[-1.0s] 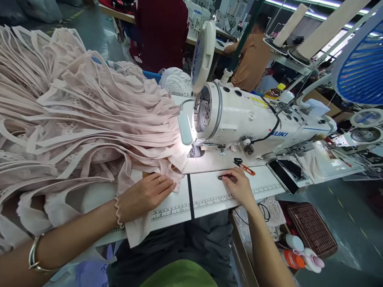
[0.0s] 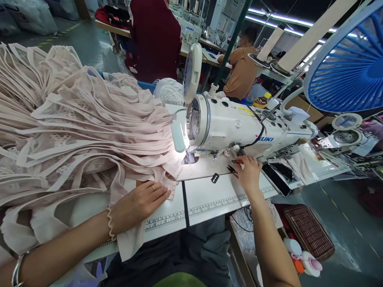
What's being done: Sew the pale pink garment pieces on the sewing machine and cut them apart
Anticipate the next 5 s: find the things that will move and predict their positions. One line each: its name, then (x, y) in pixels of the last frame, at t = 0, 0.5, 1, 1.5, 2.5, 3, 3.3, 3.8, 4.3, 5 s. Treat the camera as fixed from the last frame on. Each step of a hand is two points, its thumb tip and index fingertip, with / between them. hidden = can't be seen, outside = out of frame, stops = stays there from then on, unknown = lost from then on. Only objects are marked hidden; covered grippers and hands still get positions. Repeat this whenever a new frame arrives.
black razor blade: (215, 178) (215, 178) (215, 178) (215, 187) (189, 186) (179, 183) (176, 187) (174, 190) (175, 191) (178, 195)
pale pink garment piece: (146, 175) (146, 175) (146, 175) (146, 175) (136, 185) (130, 191) stops
right hand: (238, 161)/(236, 162) (252, 145)/(258, 148) (254, 149)/(253, 147) (213, 207)/(212, 191) (188, 182)/(190, 189) (178, 185)/(180, 190) (175, 188)/(177, 194) (173, 191)/(175, 198) (174, 192)/(175, 200) (177, 197)/(179, 204)

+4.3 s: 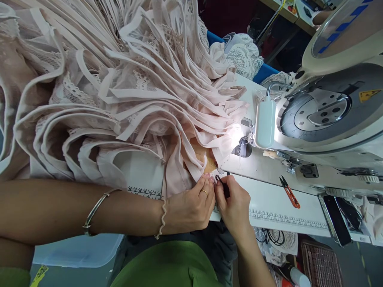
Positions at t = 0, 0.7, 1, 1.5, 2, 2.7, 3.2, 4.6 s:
black razor blade: (220, 180) (221, 186) (220, 184) (221, 186) (223, 190) (293, 194) outside hidden
pale pink garment piece: (186, 163) (186, 164) (187, 164) (186, 164) (187, 164) (189, 164) (198, 157) (194, 183)
left hand: (211, 201)/(218, 188) (212, 201)/(217, 187) (212, 201)/(218, 187) (212, 201)/(218, 187) (212, 201)/(218, 187) (210, 196)/(217, 187) (217, 182)/(225, 184) (222, 160)/(213, 171)
right hand: (219, 182)/(218, 190) (220, 187)/(221, 196) (221, 187)/(222, 195) (221, 189)/(223, 198) (223, 192)/(225, 201) (287, 192)/(285, 192) (382, 185)/(370, 187) (226, 176)/(224, 174)

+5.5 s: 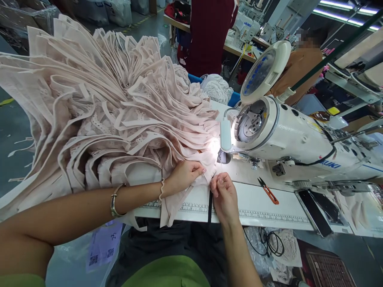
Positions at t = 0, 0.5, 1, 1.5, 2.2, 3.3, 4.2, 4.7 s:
right hand: (221, 176)/(220, 183) (227, 188)/(219, 193) (213, 194)/(208, 206) (213, 185)/(210, 186) (211, 174)/(209, 178) (208, 174)/(205, 177) (211, 177)/(208, 181) (211, 175)/(208, 180)

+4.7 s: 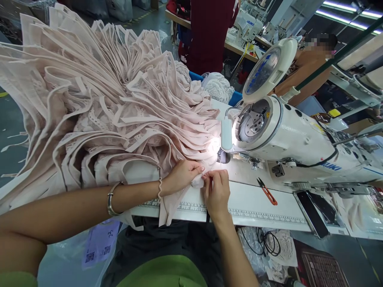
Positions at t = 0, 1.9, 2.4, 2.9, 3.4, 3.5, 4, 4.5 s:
pale pink garment piece: (179, 191) (189, 177) (188, 176) (189, 181) (195, 171) (195, 171) (192, 170) (191, 170)
left hand: (205, 168)/(193, 176) (216, 163)/(212, 155) (209, 157)/(214, 152) (210, 161)/(212, 162) (223, 173)/(223, 172) (225, 176)/(224, 172) (216, 172)/(219, 171) (216, 172)/(220, 170)
right hand: (210, 175)/(207, 180) (231, 161)/(227, 159) (220, 167)/(216, 163) (223, 165)/(219, 163) (226, 166)/(219, 159) (225, 166)/(219, 159) (230, 160)/(225, 156) (228, 160)/(225, 159)

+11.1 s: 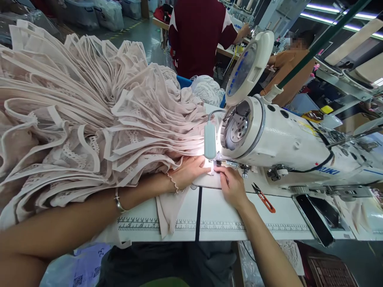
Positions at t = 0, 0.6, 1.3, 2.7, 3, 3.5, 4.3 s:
right hand: (223, 174)/(214, 170) (224, 176)/(211, 175) (222, 178)/(210, 177) (223, 175)/(210, 167) (223, 175)/(210, 165) (222, 165)/(213, 161) (225, 174)/(212, 163)

